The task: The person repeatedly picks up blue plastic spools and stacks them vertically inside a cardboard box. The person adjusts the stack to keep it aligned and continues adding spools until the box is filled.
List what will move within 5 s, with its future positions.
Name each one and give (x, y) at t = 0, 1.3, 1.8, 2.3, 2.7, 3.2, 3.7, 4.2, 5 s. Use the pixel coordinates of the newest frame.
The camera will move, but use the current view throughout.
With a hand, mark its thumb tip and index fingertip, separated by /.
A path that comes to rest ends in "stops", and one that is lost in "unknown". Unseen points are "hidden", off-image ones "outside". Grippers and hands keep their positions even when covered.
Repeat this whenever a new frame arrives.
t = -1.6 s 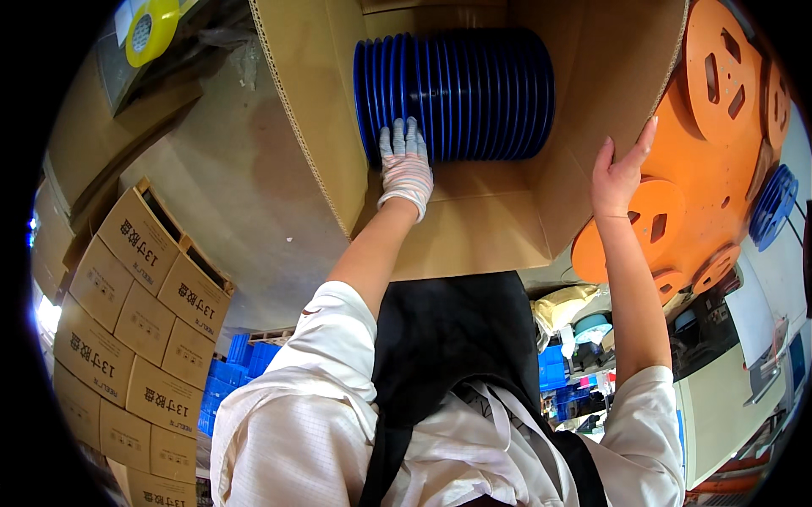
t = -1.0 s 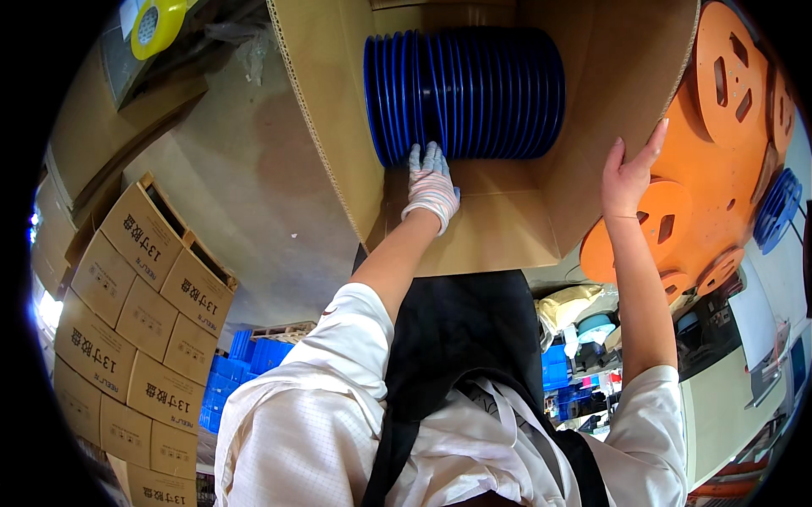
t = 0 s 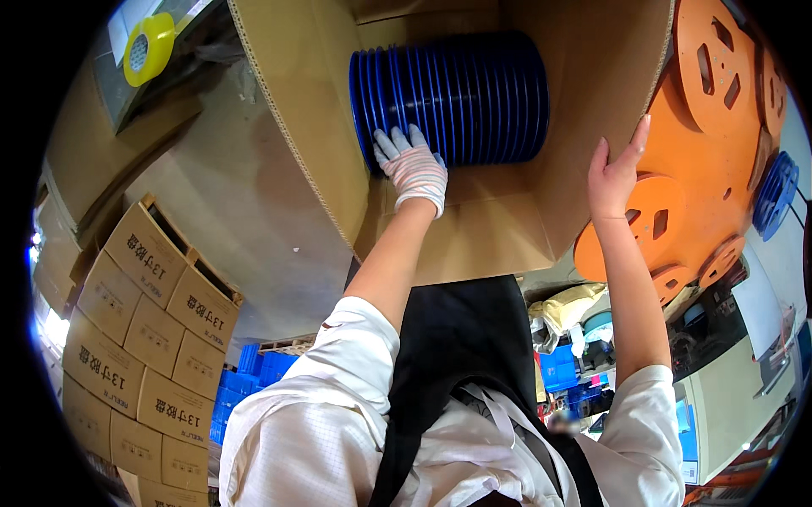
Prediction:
left hand: (435, 154)/(409, 124) (423, 162)/(416, 138) (337, 253)/(323, 229) (362, 249)/(361, 222) (366, 255)/(361, 230) (369, 255)/(362, 234) (369, 256)/(362, 236) (369, 248)/(362, 229) (366, 247)/(362, 230)
right hand: (604, 138)/(646, 114) (603, 134)/(645, 111) (604, 135)/(643, 114) (609, 141)/(656, 124) (383, 145)/(390, 106) (381, 128)/(381, 112) (379, 204)/(379, 175) (399, 165)/(404, 126) (529, 122)/(542, 114)

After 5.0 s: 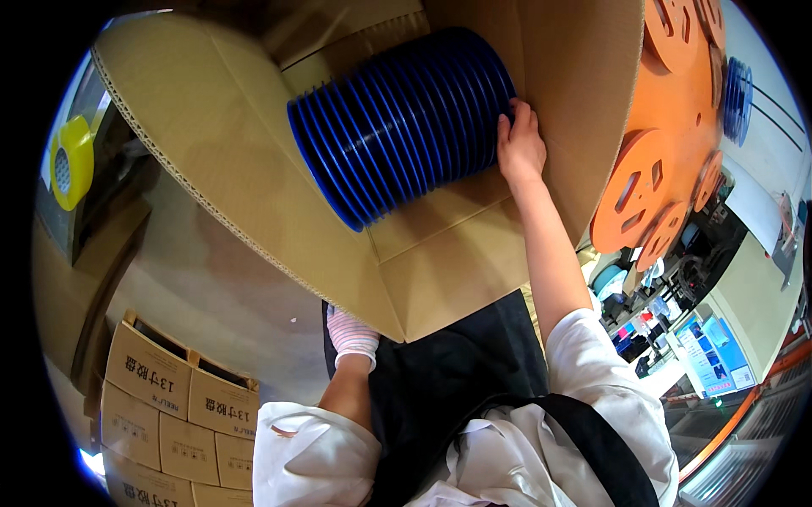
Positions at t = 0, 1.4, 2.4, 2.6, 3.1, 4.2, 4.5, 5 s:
right hand: (501, 117)/(510, 104) (483, 120)/(487, 117) (461, 126)/(456, 124) (455, 131)/(451, 128) (443, 135)/(435, 134) (409, 142)/(407, 140) (405, 145)/(399, 147) (388, 154)/(382, 154)

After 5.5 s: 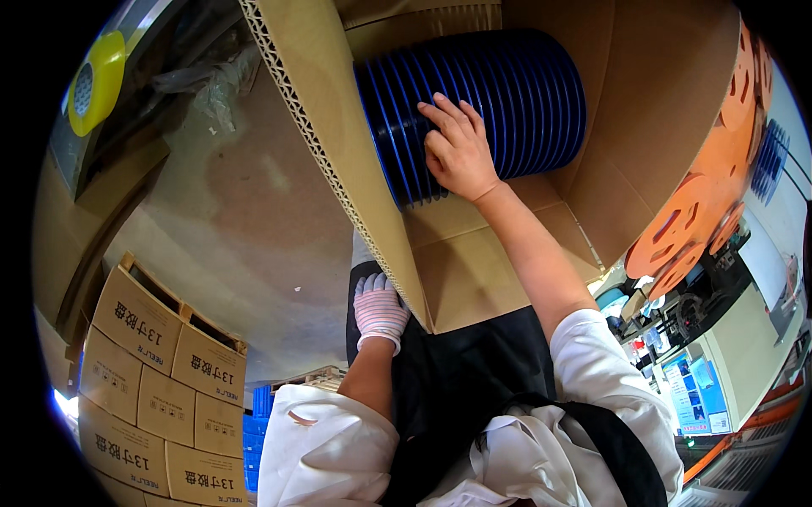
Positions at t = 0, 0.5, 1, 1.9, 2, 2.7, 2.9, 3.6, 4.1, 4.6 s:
left hand: (408, 293)/(392, 275) (406, 293)/(392, 275) (402, 294)/(387, 274) (396, 287)/(388, 269) stops
right hand: (433, 146)/(435, 148) (414, 156)/(419, 151) (416, 197)/(403, 191) (433, 94)/(437, 63) (428, 98)/(434, 66) (436, 157)/(448, 117) (448, 148)/(460, 107) (444, 174)/(447, 138) (452, 151)/(453, 118) (451, 180)/(445, 155)

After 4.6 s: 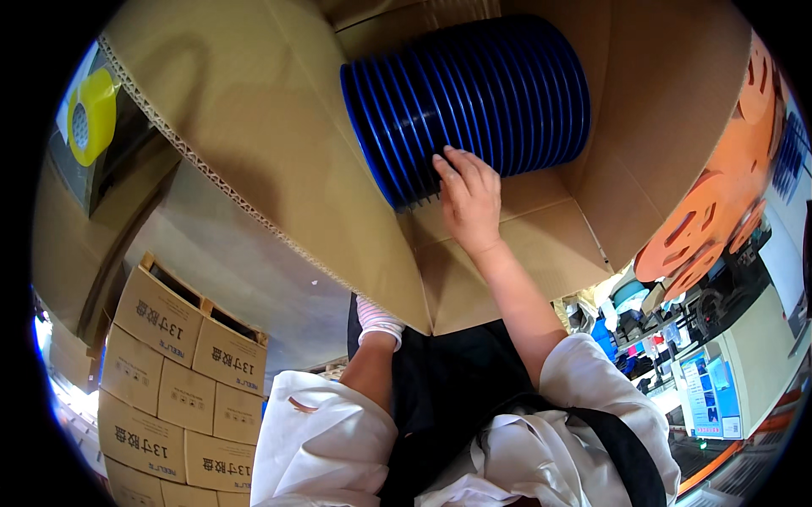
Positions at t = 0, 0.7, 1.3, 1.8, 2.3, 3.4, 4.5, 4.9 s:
stack of blue plastic spools: (464, 106) (465, 109) (468, 156) (468, 156) (498, 122) (468, 125) (474, 127) (480, 121)
blue plastic spool: hidden (453, 114) (600, 187) (715, 205) (711, 193) (665, 169) (560, 93) (569, 99)
left hand: (402, 284)/(392, 267) (395, 278)/(387, 262) (394, 293)/(386, 278) (543, 219)/(557, 188) (519, 141)/(545, 107) (533, 166)/(540, 142) (402, 285)/(391, 268) (399, 280)/(388, 263)
right hand: (448, 181)/(438, 157) (447, 152)/(453, 147) (646, 327)/(656, 317) (710, 343)/(729, 328) (718, 326)/(720, 305) (684, 279)/(698, 252) (516, 127)/(532, 90) (544, 137)/(554, 114)

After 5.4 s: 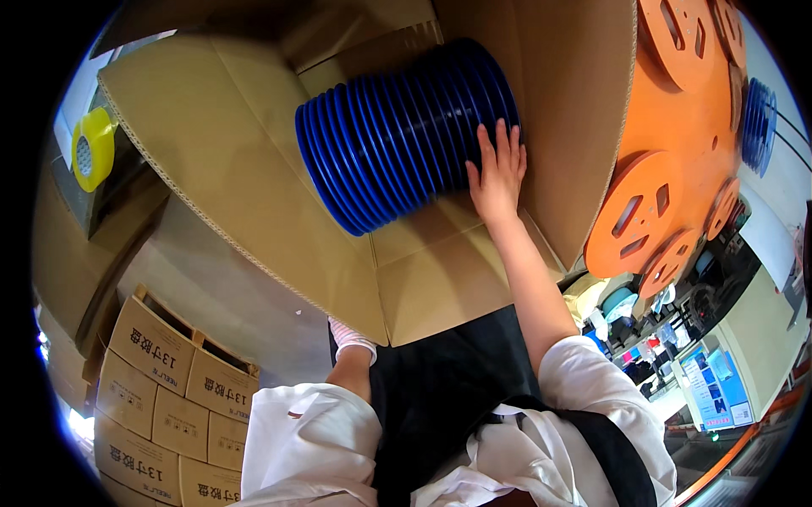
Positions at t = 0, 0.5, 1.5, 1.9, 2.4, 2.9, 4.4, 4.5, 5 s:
right hand: (472, 163)/(481, 128) (444, 132)/(454, 94) (357, 153)/(362, 138) (370, 149)/(376, 142) (394, 201)/(389, 188) (382, 153)/(370, 129) (385, 152)/(391, 122) (393, 177)/(396, 142) (351, 181)/(339, 153)

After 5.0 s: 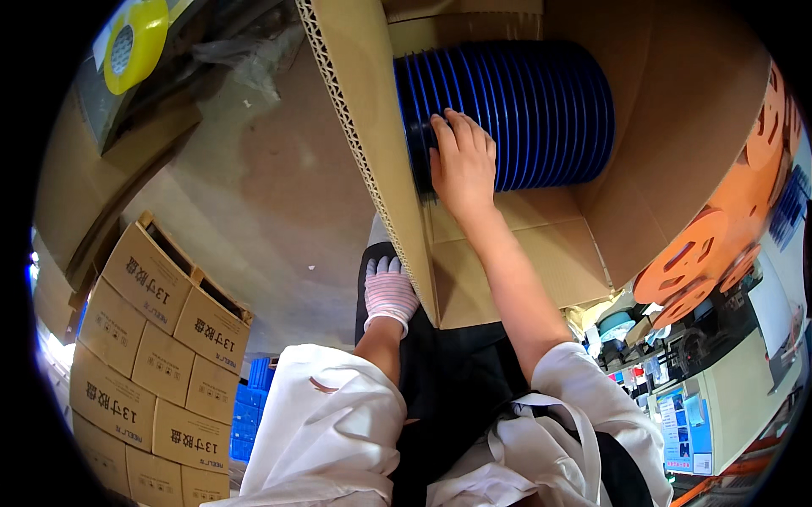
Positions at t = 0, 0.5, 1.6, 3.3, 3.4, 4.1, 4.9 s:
right hand: (439, 150)/(437, 118) (441, 138)/(434, 118) (441, 192)/(450, 152) (477, 124)/(481, 113) (475, 121)/(481, 113) (471, 158)/(492, 120) (486, 144)/(491, 116)

